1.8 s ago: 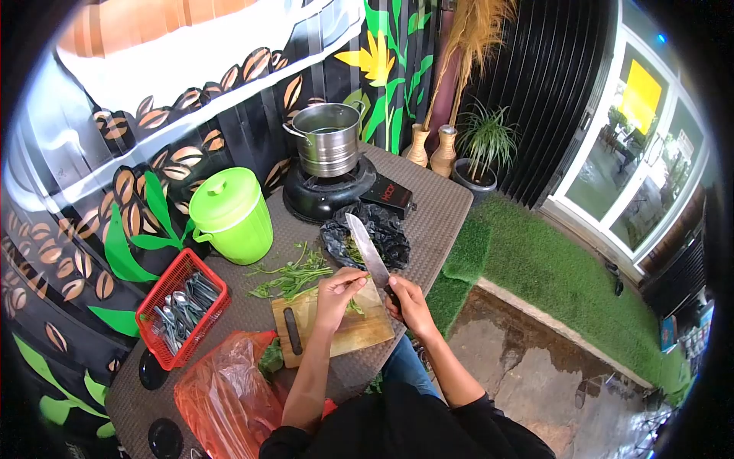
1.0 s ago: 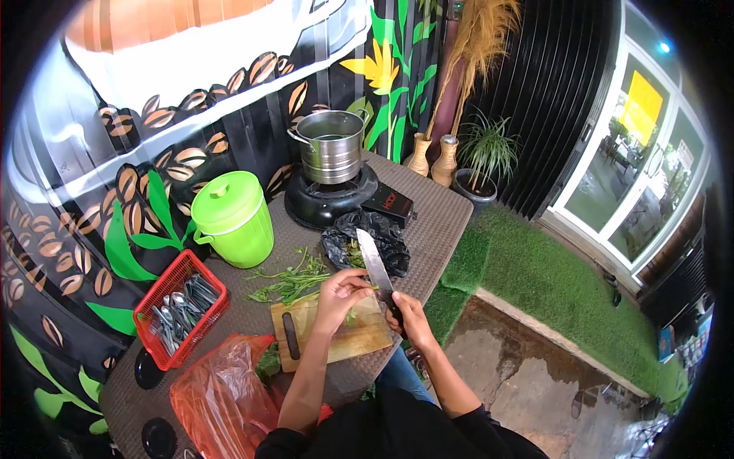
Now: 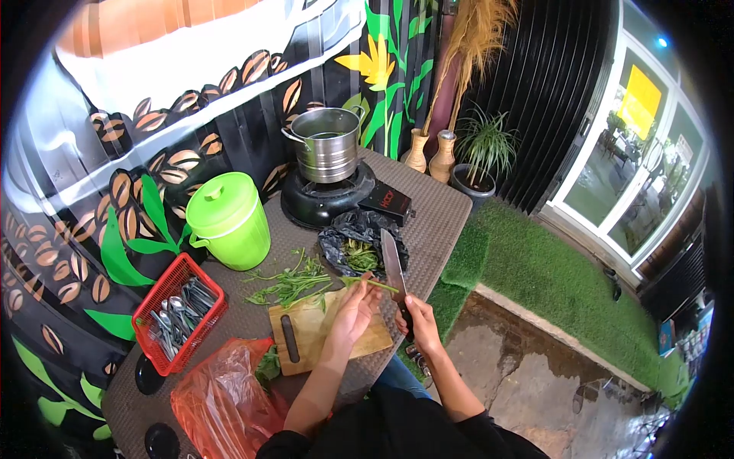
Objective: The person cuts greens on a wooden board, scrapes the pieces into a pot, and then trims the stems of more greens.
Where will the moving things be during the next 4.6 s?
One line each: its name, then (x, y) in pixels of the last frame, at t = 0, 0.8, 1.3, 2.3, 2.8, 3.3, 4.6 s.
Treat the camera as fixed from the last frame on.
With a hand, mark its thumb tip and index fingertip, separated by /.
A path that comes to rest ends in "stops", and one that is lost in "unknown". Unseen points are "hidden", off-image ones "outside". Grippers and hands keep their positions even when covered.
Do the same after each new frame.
kitchen knife with black handle: (396, 277) (385, 286) (392, 305) (394, 294) stops
long leafy green stalk: (369, 282) (372, 288) (378, 297) (374, 292) (372, 291) (376, 291) (384, 295)
left hand: (358, 278)/(369, 272) (358, 281)/(361, 281) (370, 285)/(372, 284) (366, 287)/(370, 282) (369, 288)/(368, 283) (373, 291)/(373, 285) (386, 297)/(381, 287)
right hand: (410, 294)/(395, 300) (404, 300)/(396, 296) (406, 309)/(402, 304) (410, 308)/(404, 321) (406, 305)/(392, 301) (408, 303)/(395, 307) (408, 311)/(397, 299)

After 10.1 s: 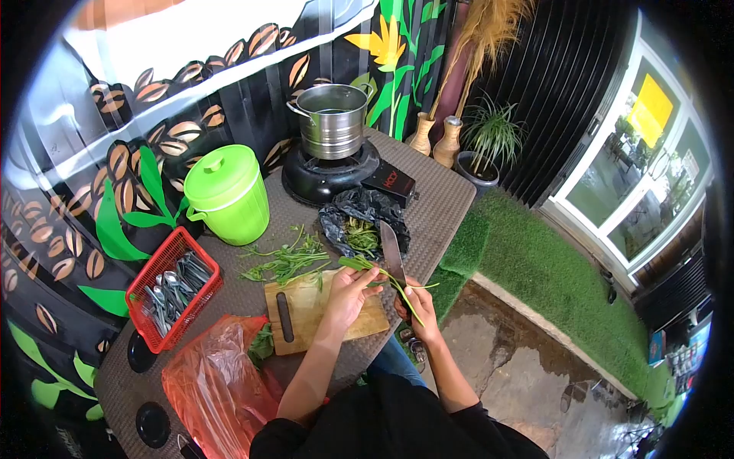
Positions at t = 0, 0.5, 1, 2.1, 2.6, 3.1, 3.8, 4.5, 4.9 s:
kitchen knife with black handle: (395, 266) (391, 264) (387, 265) (379, 265) (384, 251) (336, 294) (359, 295) (359, 281) (367, 271)
long leafy green stalk: (384, 274) (385, 275) (383, 278) (373, 279) (346, 295) (280, 289) (284, 280) stops
small green sprig: hidden hidden hidden hidden hidden (307, 297) (336, 305) (352, 309) (357, 304)
thin green stem: hidden hidden hidden hidden (412, 277) (297, 319) stops
left hand: (372, 267)/(374, 263) (376, 269)/(376, 263) (378, 274)/(377, 268) (373, 278)/(372, 271) (341, 283)/(341, 272) (293, 297)/(280, 292) (338, 303)/(338, 298) (347, 286)/(348, 285) (349, 288)/(354, 287)
right hand: (406, 286)/(394, 273) (405, 282)/(395, 271) (400, 284)/(392, 275) (395, 281)/(389, 278) (397, 262)/(391, 262) (347, 286)/(355, 309) (363, 309)/(371, 303) (355, 300)/(361, 301) (367, 292)/(371, 292)

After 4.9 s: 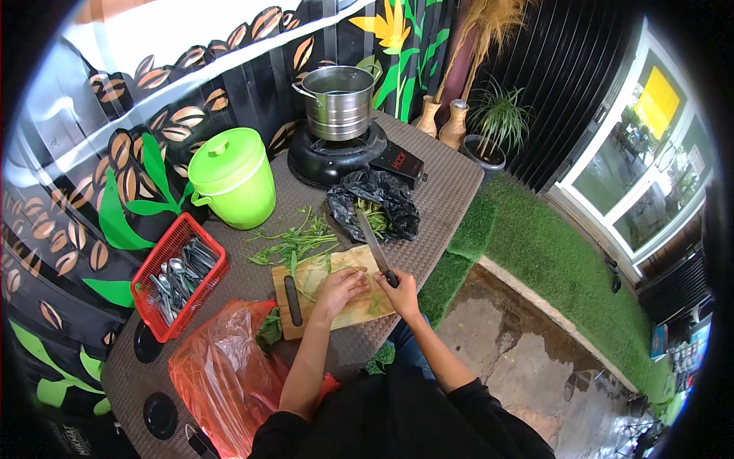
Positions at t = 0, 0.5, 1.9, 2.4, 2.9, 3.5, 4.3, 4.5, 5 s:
kitchen knife with black handle: (377, 252) (363, 261) (353, 265) (359, 258) (366, 251) (352, 263) (351, 264) (361, 259) (376, 255)
small green sprig: (367, 286) (368, 279) (368, 274) (348, 277) (358, 281) stops
left hand: (359, 269)/(364, 268) (356, 263)/(361, 263) (355, 264)/(351, 258) (327, 260)/(327, 258) (347, 266)/(344, 259) (345, 266)/(342, 261) (347, 267)/(346, 260) (340, 267)/(338, 262) (335, 263)/(336, 258)
right hand: (377, 274)/(381, 274) (377, 281)/(381, 273) (364, 277)/(368, 263) (368, 263)/(366, 275) (363, 273)/(365, 276) (373, 282)/(366, 277) (366, 278)/(365, 274) (375, 269)/(374, 285) (385, 265)/(377, 280)

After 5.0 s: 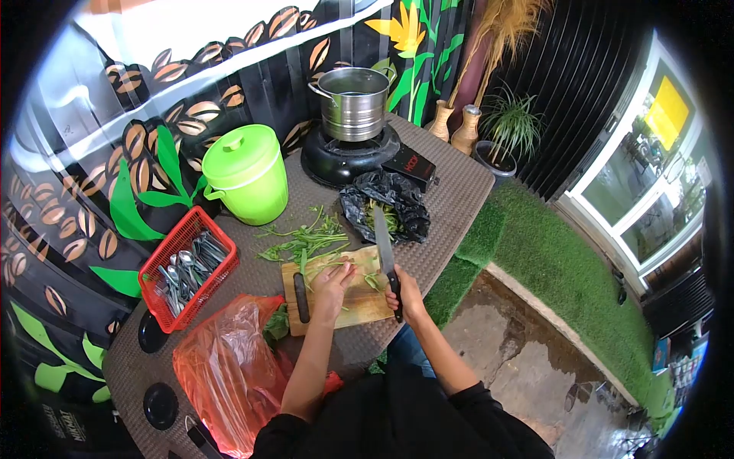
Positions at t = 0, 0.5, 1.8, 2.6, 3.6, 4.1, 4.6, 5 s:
kitchen knife with black handle: (387, 255) (376, 257) (371, 264) (366, 261) (369, 264) (359, 256) (385, 264) (393, 255)
left hand: (346, 261)/(347, 257) (349, 260)/(351, 254) (356, 259)/(357, 253) (357, 261)/(356, 257) (358, 266)/(361, 266) (355, 266)/(356, 263) (358, 262)/(350, 251) (380, 277)/(373, 254)
right hand: (396, 265)/(386, 279) (391, 271)/(379, 269) (390, 279)/(382, 265) (383, 278)/(375, 265) (386, 282)/(376, 269) (379, 280)/(376, 280) (396, 265)/(381, 281) (387, 281)/(391, 280)

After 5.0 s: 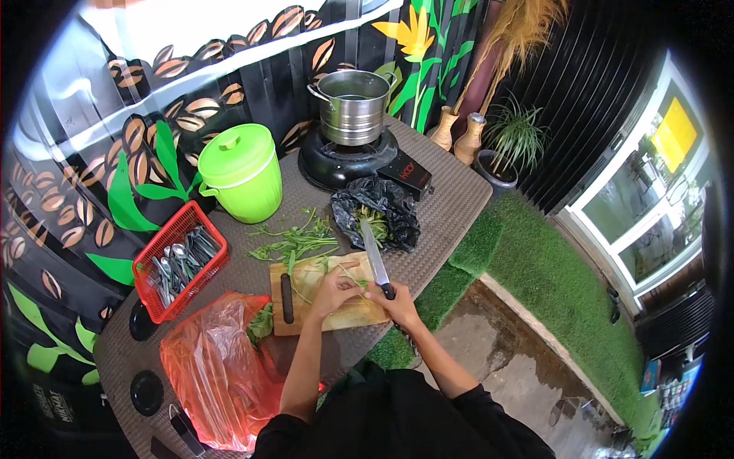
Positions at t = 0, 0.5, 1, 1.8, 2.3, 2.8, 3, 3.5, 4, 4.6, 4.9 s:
kitchen knife with black handle: (377, 265) (352, 281) (361, 288) (379, 313) (343, 308) (369, 290) (357, 278) (362, 264) (349, 273) (345, 260) (356, 260)
small green sprig: (360, 286) (360, 286) (360, 286) (360, 286) (360, 286) (360, 286) (360, 286) (360, 286) (344, 289) (344, 292) (344, 295)
thin green stem: hidden hidden hidden (315, 305) (320, 310) (312, 269) (322, 268) (333, 274) (325, 286) (322, 281) (321, 272)
left hand: (362, 286)/(358, 263) (338, 300)/(340, 281) (341, 306)/(341, 288) (321, 265)/(325, 260) (310, 311)/(314, 302) (315, 260)/(312, 255) (324, 260)/(320, 255) (336, 278)/(336, 268) (332, 296)/(334, 289) (321, 282)/(323, 278) (322, 276)/(324, 271)
right hand: (369, 291)/(374, 290) (342, 308)/(348, 308) (346, 314)/(352, 309) (372, 328)/(377, 337) (342, 322)/(343, 323) (359, 307)/(356, 302) (341, 303)/(344, 296) (346, 292)/(350, 293) (355, 290)/(360, 285) (349, 276)/(354, 272) (357, 279)/(356, 279)

